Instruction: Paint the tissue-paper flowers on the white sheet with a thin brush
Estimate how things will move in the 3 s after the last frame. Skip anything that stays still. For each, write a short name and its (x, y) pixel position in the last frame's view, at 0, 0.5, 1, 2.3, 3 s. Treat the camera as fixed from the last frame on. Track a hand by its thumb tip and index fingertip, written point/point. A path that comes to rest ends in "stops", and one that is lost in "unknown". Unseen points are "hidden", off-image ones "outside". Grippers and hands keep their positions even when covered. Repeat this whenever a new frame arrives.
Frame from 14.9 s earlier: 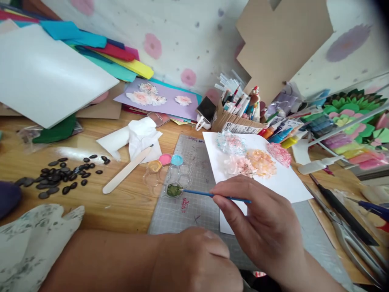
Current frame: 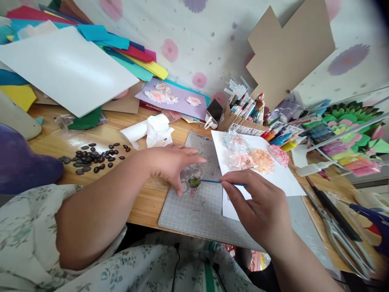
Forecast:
thin blue paintbrush: (225, 182) (220, 181) (222, 182) (229, 171) (303, 191)
left hand: (178, 196)/(206, 161) (178, 198)/(206, 167) (180, 189)/(209, 171) (180, 189)/(212, 173) (173, 183)/(202, 163)
right hand: (227, 184)/(223, 183) (225, 181)/(222, 182) (228, 181)/(224, 181) (233, 162)/(233, 169) (338, 185)/(334, 189)

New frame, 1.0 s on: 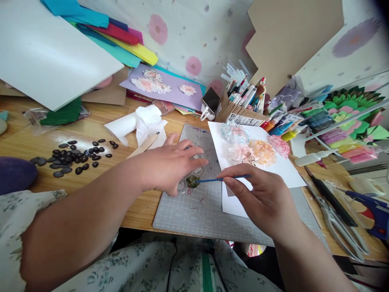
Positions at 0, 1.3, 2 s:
thin blue paintbrush: (222, 178) (229, 166) (311, 184)
clear plastic paint palette: (185, 175) (184, 175) (182, 166)
left hand: (175, 187)/(207, 166) (176, 187)/(209, 168) (168, 181)/(199, 157)
right hand: (228, 178)/(224, 177) (234, 156)/(233, 164) (352, 178)/(346, 181)

